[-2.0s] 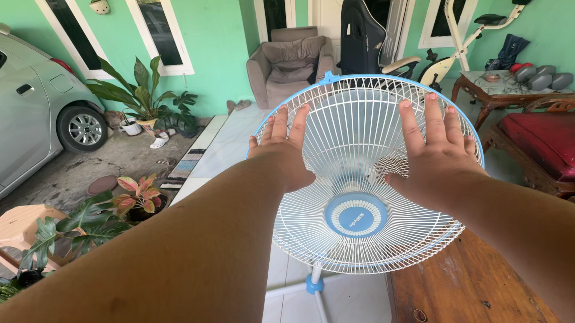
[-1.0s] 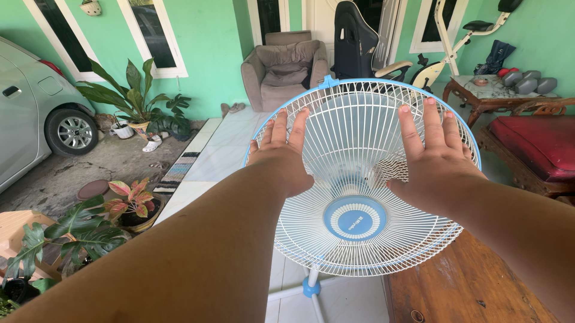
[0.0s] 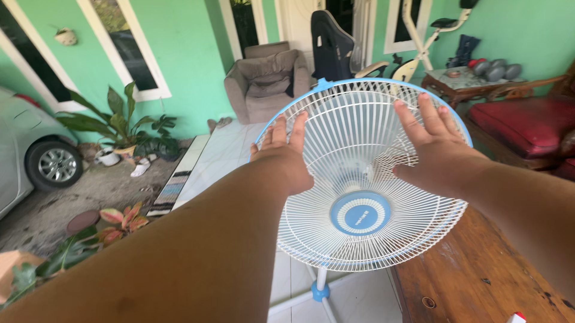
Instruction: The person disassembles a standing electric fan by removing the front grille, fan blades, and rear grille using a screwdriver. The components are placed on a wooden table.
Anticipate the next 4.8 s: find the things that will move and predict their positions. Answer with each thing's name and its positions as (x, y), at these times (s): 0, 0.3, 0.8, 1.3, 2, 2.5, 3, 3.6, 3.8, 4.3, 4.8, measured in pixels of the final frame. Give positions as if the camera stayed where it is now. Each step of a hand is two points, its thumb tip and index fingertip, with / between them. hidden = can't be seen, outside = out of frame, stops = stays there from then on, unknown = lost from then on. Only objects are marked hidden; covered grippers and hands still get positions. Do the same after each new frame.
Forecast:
yellow-handled screwdriver: hidden hidden hidden outside outside outside outside outside outside (491, 86) (405, 91)
left hand: (302, 180)/(300, 112) (315, 178)/(298, 116) (446, 302)/(458, 295) outside (466, 315)/(448, 298) outside/(421, 314) outside/(430, 310) (509, 286)/(487, 267) (534, 245)/(522, 228) (380, 96)/(384, 64) (350, 100)/(351, 99)
right hand: (396, 174)/(398, 104) (449, 203)/(455, 175) outside outside outside outside outside outside outside (503, 92)/(494, 83) (410, 90)/(407, 76)

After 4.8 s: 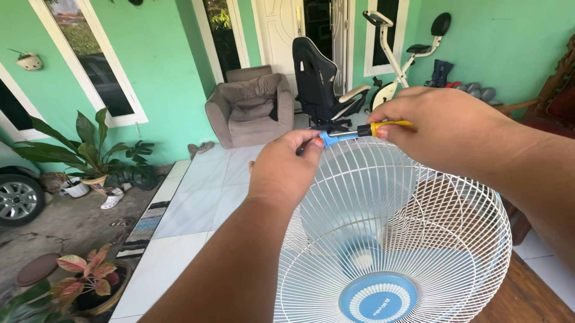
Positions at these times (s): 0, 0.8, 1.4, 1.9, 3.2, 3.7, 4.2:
left hand: (319, 142)/(321, 139) (332, 140)/(333, 141) (335, 140)/(337, 142) (336, 138)/(337, 140) (354, 137)/(351, 141) (342, 143)/(334, 136) (332, 148)/(328, 142)
right hand: (377, 133)/(375, 117) (385, 132)/(382, 121) (398, 134)/(393, 118) (392, 133)/(392, 121) (392, 136)/(385, 109) (412, 107)/(423, 128) (415, 122)/(409, 114)

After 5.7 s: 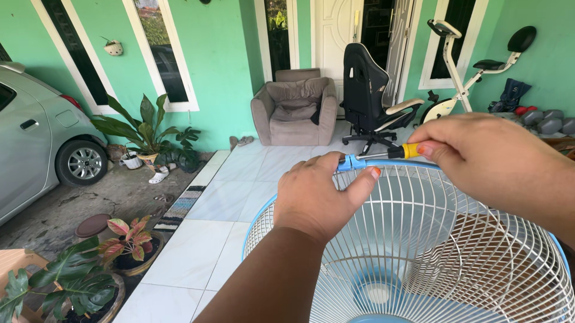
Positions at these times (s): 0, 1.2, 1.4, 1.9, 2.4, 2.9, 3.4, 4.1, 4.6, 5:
left hand: (377, 173)/(340, 166) (373, 171)/(338, 161) (375, 170)/(339, 162) (373, 171)/(341, 151) (372, 171)/(339, 151) (370, 170)/(340, 150) (367, 171)/(341, 153) (378, 171)/(349, 153) stops
right hand: (424, 150)/(417, 139) (419, 157)/(425, 144) (419, 144)/(424, 142) (416, 148)/(423, 145) (421, 154)/(427, 148) (420, 159)/(423, 147) (423, 161)/(417, 144) (425, 147)/(408, 132) (427, 149)/(423, 138) (438, 143)/(425, 136)

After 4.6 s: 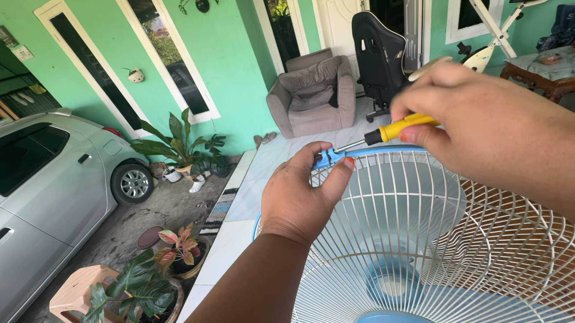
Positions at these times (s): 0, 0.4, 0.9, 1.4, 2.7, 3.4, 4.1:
yellow-handled screwdriver: (388, 133) (390, 134) (396, 135) (395, 132) (398, 131) (401, 134) (402, 124)
right hand: (402, 132)/(399, 121) (414, 124)/(401, 118) (415, 146)/(405, 124) (420, 135)/(407, 117) (417, 142)/(422, 118) (415, 137)/(414, 124) (423, 132)/(421, 114)

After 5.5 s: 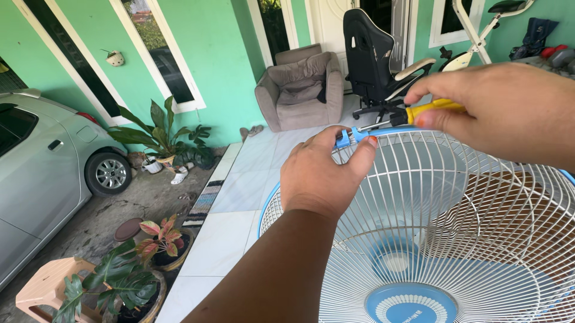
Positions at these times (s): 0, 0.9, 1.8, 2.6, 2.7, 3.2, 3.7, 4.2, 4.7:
yellow-handled screwdriver: (411, 115) (414, 110) (419, 120) outside outside (448, 199) (420, 191) (401, 159) (384, 180)
left hand: (373, 141)/(343, 133) (373, 140)/(345, 135) (373, 142)/(345, 136) (358, 141)/(333, 135) (357, 138)/(332, 134) (354, 140)/(333, 135) (353, 141)/(329, 135) (353, 143)/(330, 137) (346, 143)/(332, 144)
right hand: (428, 120)/(427, 103) (427, 119)/(430, 100) (433, 120)/(429, 113) (570, 176)/(572, 165) outside (423, 201)/(442, 192) (411, 197)/(426, 177) (397, 169)/(419, 157) (393, 193)/(382, 154)

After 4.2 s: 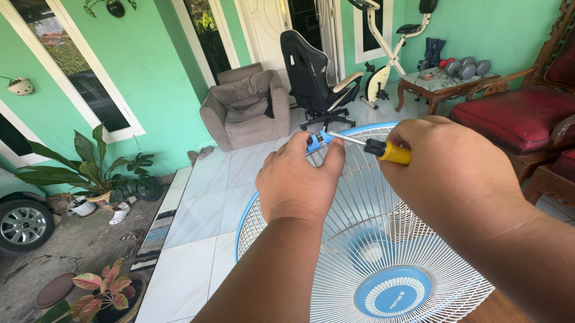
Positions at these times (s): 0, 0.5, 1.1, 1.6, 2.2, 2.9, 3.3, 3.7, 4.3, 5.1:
yellow-handled screwdriver: (386, 151) (374, 174) (370, 130) (368, 130) (368, 129) (371, 119) (371, 107) (370, 108) (396, 109) (473, 134)
white wire front fan grille with blue hub: (385, 249) (385, 249) (385, 249) (414, 245) (417, 237) (417, 233) (412, 233) (409, 234) (409, 239) (454, 281)
left hand: (340, 144)/(312, 141) (333, 144)/(315, 148) (358, 153)/(328, 136) (366, 171)/(331, 179) (387, 195)/(360, 178) (361, 172)/(343, 178) (360, 177)/(339, 183) (357, 178)/(336, 184) (351, 180)/(336, 191) (412, 198)/(381, 202)
right hand: (387, 160)/(401, 147) (386, 184)/(366, 150) (377, 150)/(371, 131) (382, 150)/(369, 128) (386, 143)/(373, 124) (379, 142)/(380, 126) (368, 136)/(380, 126) (365, 133)/(378, 119) (388, 132)/(421, 128) (461, 162)/(485, 173)

